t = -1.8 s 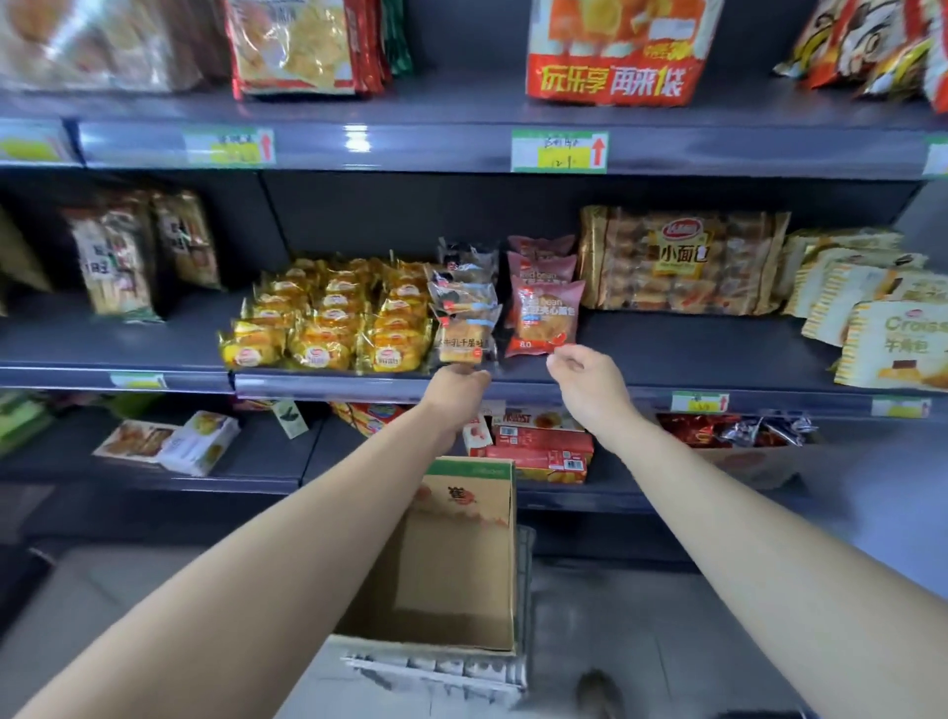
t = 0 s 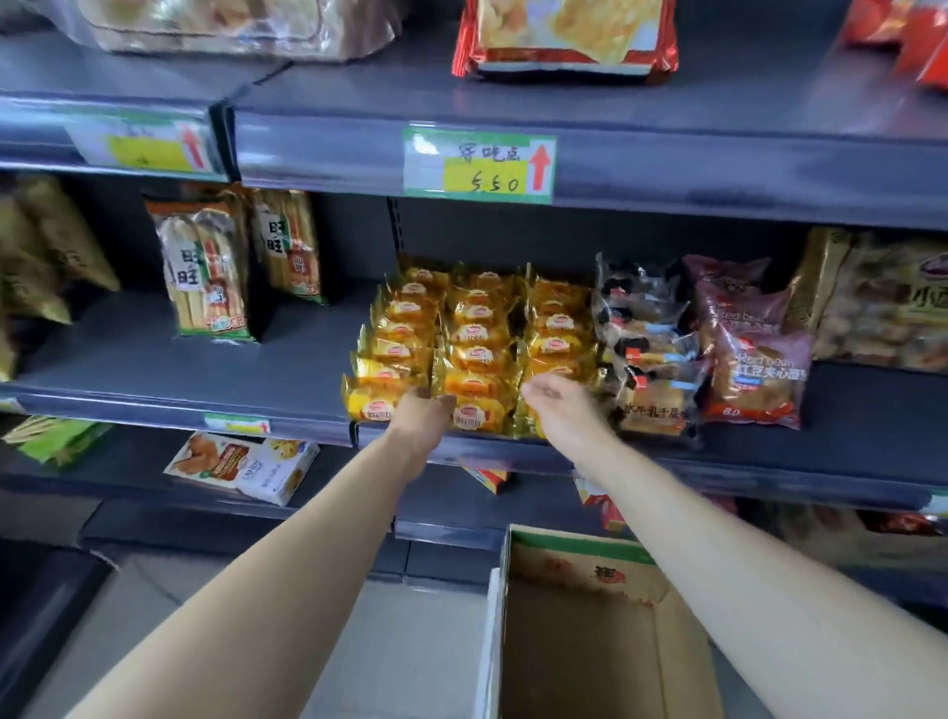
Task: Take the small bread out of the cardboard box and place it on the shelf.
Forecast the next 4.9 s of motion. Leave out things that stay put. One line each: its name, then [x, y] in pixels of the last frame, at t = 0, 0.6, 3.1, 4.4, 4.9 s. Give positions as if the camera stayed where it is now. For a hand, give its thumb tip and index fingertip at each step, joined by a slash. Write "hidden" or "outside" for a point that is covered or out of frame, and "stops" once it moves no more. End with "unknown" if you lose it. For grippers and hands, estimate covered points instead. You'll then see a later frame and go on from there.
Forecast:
left hand: [452, 399]/[447, 400] [431, 310]/[450, 309] [520, 306]/[539, 289] [563, 651]/[554, 622] [536, 680]/[502, 635]
right hand: [521, 382]/[526, 377] [511, 309]/[521, 326] [610, 336]/[607, 346] [685, 609]/[671, 574] [684, 659]/[709, 595]

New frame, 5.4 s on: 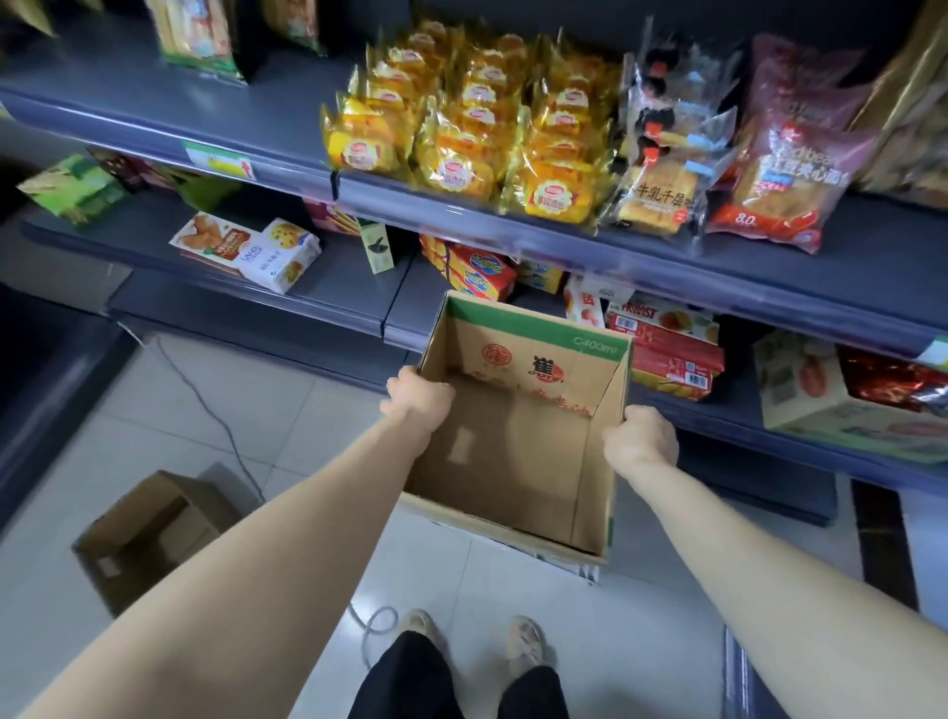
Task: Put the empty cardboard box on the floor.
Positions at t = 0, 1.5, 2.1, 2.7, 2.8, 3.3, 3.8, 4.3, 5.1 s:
cardboard box with green stripe: [518, 430] outside hidden hidden outside outside outside stops

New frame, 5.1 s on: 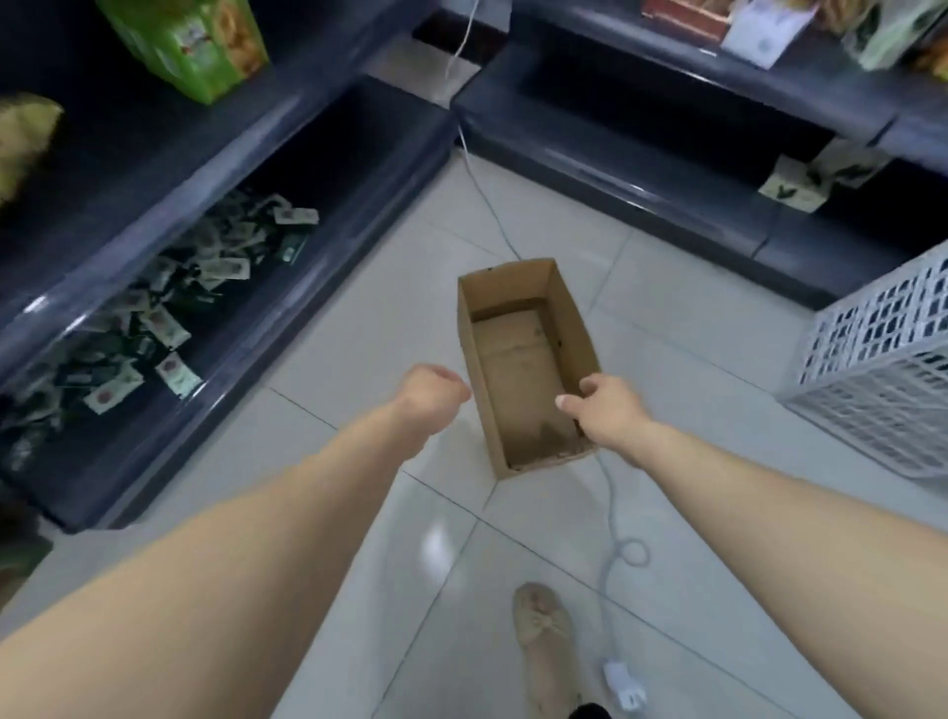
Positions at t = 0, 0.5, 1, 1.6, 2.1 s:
plain brown narrow cardboard box: [526, 366] [523, 368] [498, 390] [247, 606] outside
left hand: [464, 389]/[469, 389] [505, 387]/[475, 377] [433, 446]/[439, 442] outside outside
right hand: [554, 393]/[580, 381] [588, 385]/[605, 373] [570, 421]/[568, 425] [263, 626]/[251, 636] outside

